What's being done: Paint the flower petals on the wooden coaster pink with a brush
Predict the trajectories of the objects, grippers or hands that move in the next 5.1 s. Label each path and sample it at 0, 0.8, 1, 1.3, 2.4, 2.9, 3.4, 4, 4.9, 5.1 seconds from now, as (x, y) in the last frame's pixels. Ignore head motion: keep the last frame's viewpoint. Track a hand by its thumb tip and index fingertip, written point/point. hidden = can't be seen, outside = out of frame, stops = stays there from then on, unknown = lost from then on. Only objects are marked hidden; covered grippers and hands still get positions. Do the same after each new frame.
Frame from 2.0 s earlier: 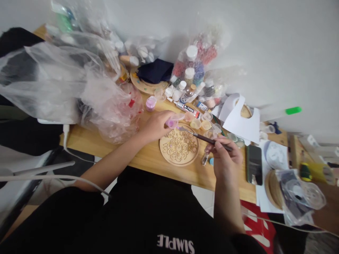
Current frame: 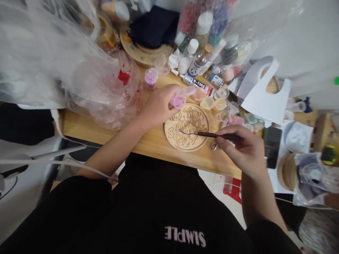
dark-handled palette knife: (211, 135) (209, 135) (208, 135) (210, 136) (209, 136) (209, 137) (209, 137) (234, 135) (221, 138) (224, 137)
left hand: (178, 104)/(182, 94) (178, 104)/(182, 95) (178, 104)/(182, 96) (178, 105)/(182, 96) (177, 104)/(182, 96) (179, 104)/(181, 97) (178, 105)/(183, 94) (175, 107)/(177, 101) (179, 105)/(178, 98) (179, 106)/(177, 98)
right hand: (214, 138)/(216, 136) (213, 139)/(214, 137) (214, 138)/(214, 137) (215, 139)/(215, 138) (215, 139)/(215, 139) (215, 140)/(214, 139) (215, 140)/(214, 139) (249, 134)/(249, 137) (236, 141)/(231, 142) (239, 139)/(233, 140)

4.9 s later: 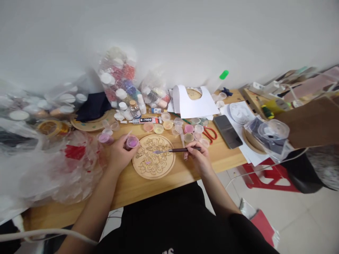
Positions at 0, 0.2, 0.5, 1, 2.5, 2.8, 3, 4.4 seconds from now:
dark-handled palette knife: (178, 150) (178, 149) (185, 145) (189, 141) (157, 139) stops
right hand: (186, 147)/(187, 148) (186, 145)/(187, 146) (194, 142)/(195, 142) (197, 139)/(199, 140) (162, 136)/(163, 139) stops

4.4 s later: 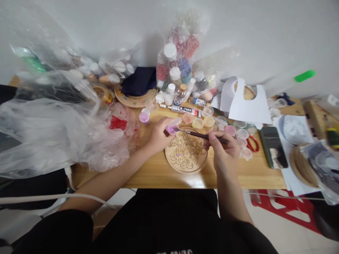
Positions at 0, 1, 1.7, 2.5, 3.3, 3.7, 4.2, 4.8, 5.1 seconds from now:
dark-handled palette knife: (202, 135) (209, 141) (207, 154) (207, 154) (207, 155) stops
right hand: (209, 133)/(208, 137) (220, 139)/(220, 144) (216, 151)/(217, 153) (214, 153)/(215, 154) (215, 155)/(214, 155) (214, 155)/(215, 155) (214, 158)/(213, 158) stops

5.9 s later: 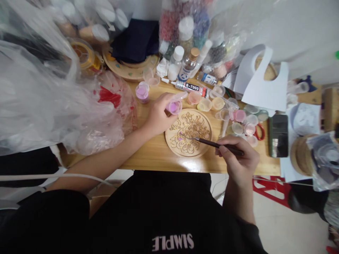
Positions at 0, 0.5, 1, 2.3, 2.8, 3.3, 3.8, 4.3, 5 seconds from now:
dark-handled palette knife: (210, 143) (212, 143) (213, 144) (204, 115) (210, 118) (213, 140) stops
left hand: (174, 110)/(179, 98) (173, 111)/(179, 98) (173, 111)/(179, 99) (177, 111)/(179, 108) (173, 112)/(180, 105) (175, 110)/(180, 101) stops
right hand: (219, 145)/(218, 144) (220, 145)/(219, 144) (222, 145)/(221, 145) (218, 106)/(213, 117) (226, 113)/(222, 120) (228, 137)/(226, 143) (224, 137)/(223, 142) stops

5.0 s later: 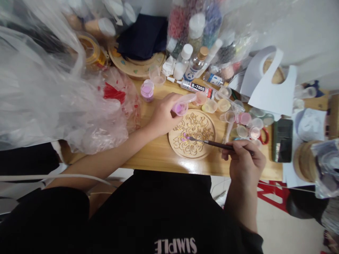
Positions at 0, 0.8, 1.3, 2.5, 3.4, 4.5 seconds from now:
dark-handled palette knife: (218, 145) (217, 145) (217, 145) (216, 144) (216, 149) (210, 158)
right hand: (231, 142)/(230, 146) (232, 142)/(231, 147) (231, 142)/(230, 146) (229, 142)/(227, 146) (227, 148)/(224, 152) (216, 162)/(214, 166)

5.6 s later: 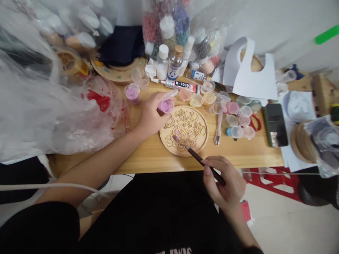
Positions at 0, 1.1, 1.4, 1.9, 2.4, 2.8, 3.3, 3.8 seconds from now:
dark-handled palette knife: (198, 157) (207, 152) (209, 149) stops
right hand: (206, 166)/(202, 165) (219, 152)/(217, 155) (225, 149)/(219, 154) (223, 148)/(216, 154) (222, 147)/(217, 153) (224, 148)/(217, 153) stops

